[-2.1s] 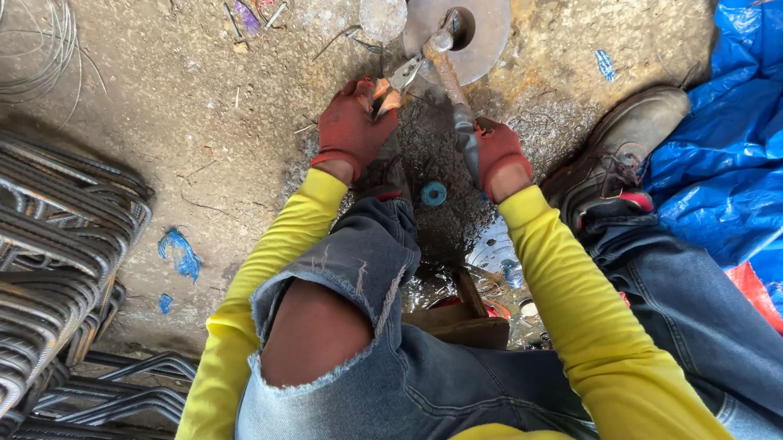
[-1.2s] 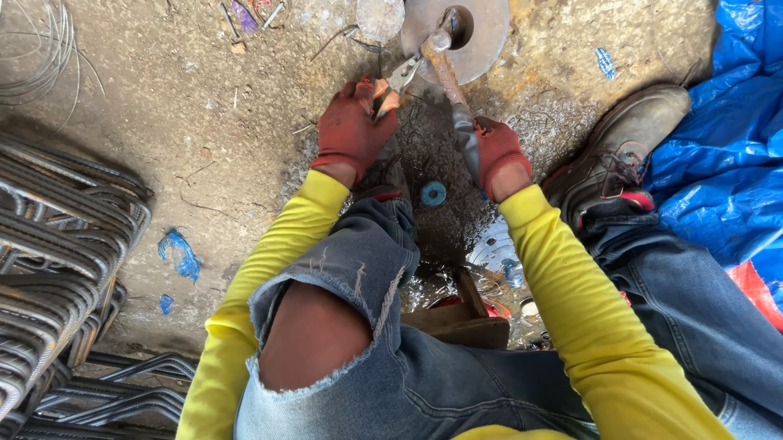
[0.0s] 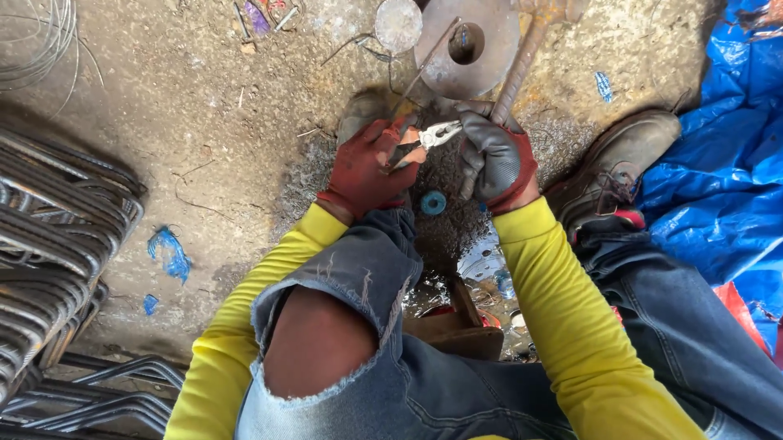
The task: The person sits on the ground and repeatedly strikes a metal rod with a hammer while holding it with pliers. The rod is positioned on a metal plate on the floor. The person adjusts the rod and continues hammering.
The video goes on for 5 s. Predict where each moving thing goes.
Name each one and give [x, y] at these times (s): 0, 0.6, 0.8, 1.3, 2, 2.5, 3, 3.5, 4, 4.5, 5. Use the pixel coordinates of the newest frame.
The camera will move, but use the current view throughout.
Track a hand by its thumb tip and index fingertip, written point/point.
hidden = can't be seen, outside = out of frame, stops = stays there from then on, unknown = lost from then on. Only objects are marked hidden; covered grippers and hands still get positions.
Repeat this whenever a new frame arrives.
hammer with rebar handle: [519, 73] [504, 94] [506, 84] [466, 77] [471, 106] [475, 120] [464, 103] [452, 72] [447, 81] [439, 60] [479, 56]
orange-handled pliers: [414, 145] [411, 146] [402, 140] [405, 138] [403, 138] [409, 143] [408, 136] [381, 105] [385, 108] [382, 107] [357, 95]
thin metal rod: [423, 68] [422, 71] [419, 76] [419, 86] [421, 83] [426, 84] [421, 83] [371, 43] [381, 36] [379, 42] [380, 77]
left hand: [417, 163]/[406, 124] [420, 163]/[405, 115] [411, 161]/[394, 119] [407, 161]/[393, 125] [406, 158]/[391, 123] [408, 165]/[397, 134] [411, 158]/[397, 126] [389, 133]/[370, 111] [399, 118]/[380, 134] [403, 124]/[384, 134] [368, 108]/[380, 104]
right hand: [465, 120]/[461, 110] [460, 122]/[460, 111] [458, 122]/[460, 119] [449, 124]/[459, 119] [474, 132]/[475, 142] [478, 145]/[477, 156] [475, 134]/[474, 147] [463, 103]/[464, 121] [461, 105]/[460, 118] [458, 97]/[463, 113] [479, 111]/[458, 127]

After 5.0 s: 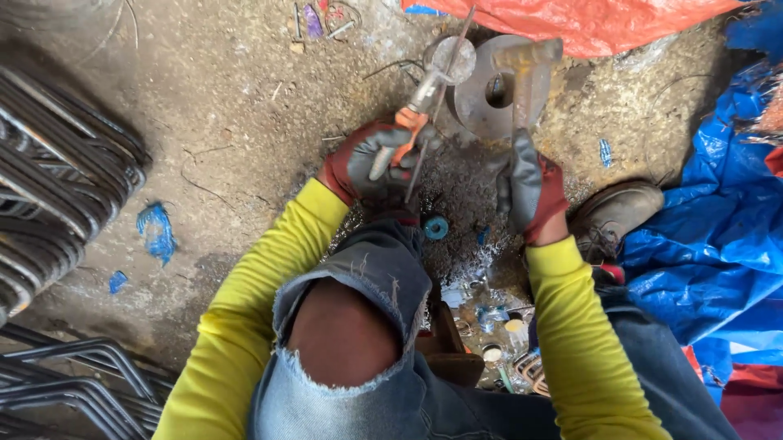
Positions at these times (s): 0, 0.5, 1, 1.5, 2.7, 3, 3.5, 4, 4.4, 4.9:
hammer with rebar handle: [522, 105] [490, 135] [535, 49] [547, 66] [533, 100] [502, 145] [500, 141] [502, 136] [495, 134] [493, 132]
orange-handled pliers: [412, 116] [399, 119] [412, 140] [417, 149] [434, 143] [433, 145] [435, 139] [441, 149] [438, 141] [438, 125]
thin metal rod: [438, 105] [433, 101] [442, 151] [449, 163] [466, 113] [461, 115] [465, 112] [466, 115] [470, 108] [468, 106]
left hand: [422, 131]/[430, 129] [397, 122]/[430, 123] [398, 159]/[421, 160] [406, 168]/[434, 171] [435, 154]/[423, 152] [445, 161]/[428, 157] [441, 159]/[425, 139] [449, 166]/[427, 157] [444, 161]/[426, 146] [444, 140]/[423, 114]
right hand: [514, 152]/[490, 163] [493, 169]/[478, 176] [492, 83]/[503, 67] [501, 97]/[513, 79] [504, 132]/[515, 125] [502, 168]/[500, 168] [505, 169]/[502, 171] [501, 163]/[500, 163] [496, 160]/[495, 160] [495, 161]/[495, 162]

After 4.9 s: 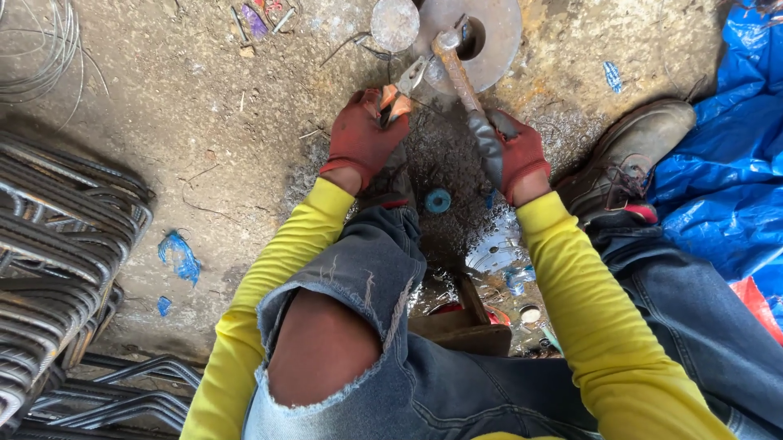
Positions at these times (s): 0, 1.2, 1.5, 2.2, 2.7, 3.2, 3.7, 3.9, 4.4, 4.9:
hammer with rebar handle: [464, 88] [462, 109] [469, 120] [467, 89] [465, 88] [466, 91] [467, 93] [466, 93] [469, 107] [470, 109]
right hand: [472, 119]/[474, 120] [467, 140]/[472, 144] [470, 145]/[478, 145] [480, 130]/[482, 133] [479, 131]/[482, 130] [475, 133]/[477, 133] [477, 129]/[480, 141] [478, 130]/[480, 142] [477, 149]/[483, 147] [485, 150]/[485, 139]

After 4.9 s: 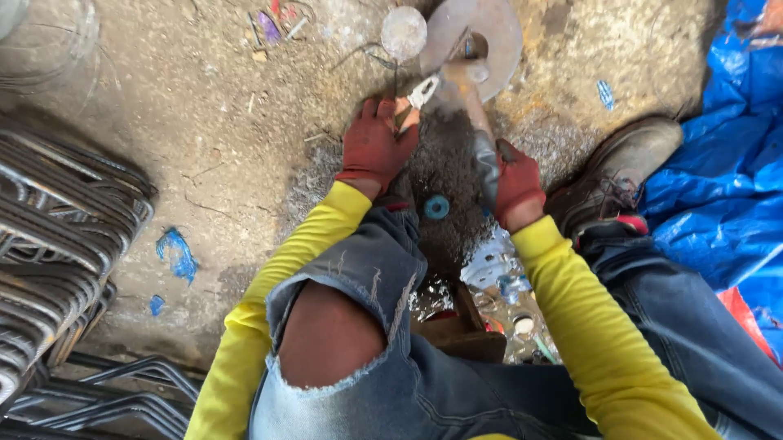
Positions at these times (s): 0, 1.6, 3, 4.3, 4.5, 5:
hammer with rebar handle: [476, 112] [490, 147] [471, 100] stops
thin metal rod: [438, 73] [441, 72] [437, 74] [433, 84] [430, 99] [429, 98]
right hand: [490, 152]/[489, 143] [496, 191]/[499, 195] [484, 136]/[480, 141] [487, 130]/[488, 136] [485, 135]/[486, 142] [487, 136]/[487, 144]

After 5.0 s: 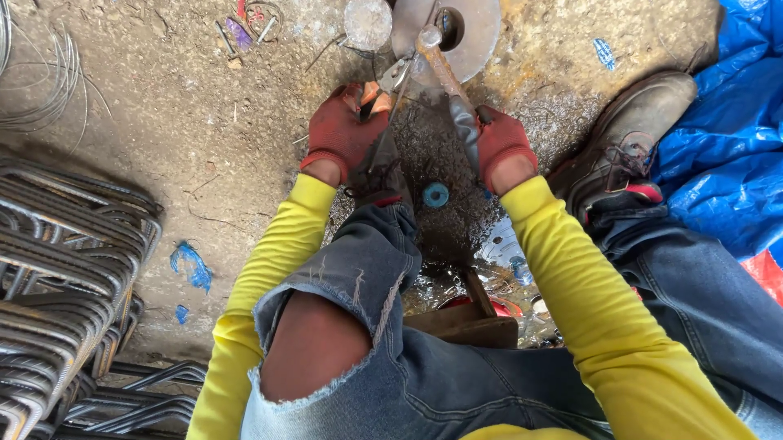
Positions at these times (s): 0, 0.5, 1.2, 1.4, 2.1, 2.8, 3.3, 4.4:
hammer with rebar handle: [447, 79] [445, 82] [445, 82] [444, 82] [444, 82] [444, 83] [444, 83] [477, 141]
thin metal rod: [401, 88] [400, 90] [401, 89] [401, 89] [400, 89] [403, 86] [403, 86] [412, 64]
right hand: [471, 120]/[474, 128] [468, 119]/[472, 131] [465, 122]/[476, 133] [459, 114]/[473, 136] [457, 112]/[470, 134] [457, 115]/[468, 132] [457, 114]/[469, 133] [485, 170]/[496, 180]

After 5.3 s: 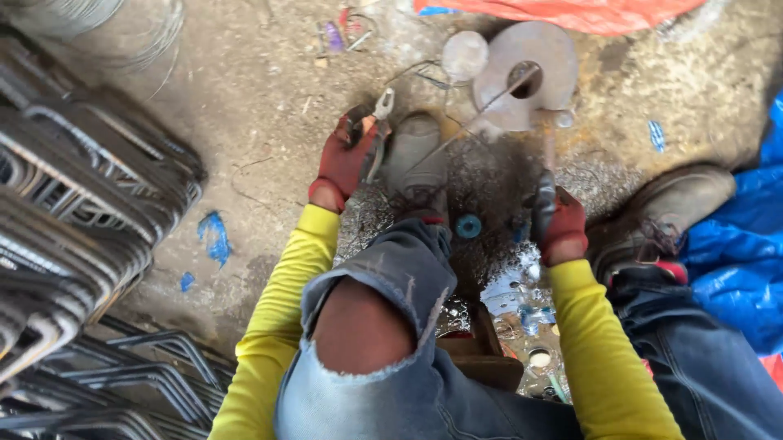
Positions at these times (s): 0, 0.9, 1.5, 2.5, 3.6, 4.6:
hammer with rebar handle: [548, 156] [523, 161] [553, 168] stops
orange-handled pliers: [374, 126] [320, 41] outside hidden outside hidden
thin metal rod: [477, 116] [477, 116] [485, 108] outside outside outside
left hand: [381, 134]/[366, 125] [312, 44]/[295, 43] [319, 1]/outside unknown
right hand: [526, 181]/[529, 192] [520, 175]/[538, 163] [662, 127]/[634, 94] unknown

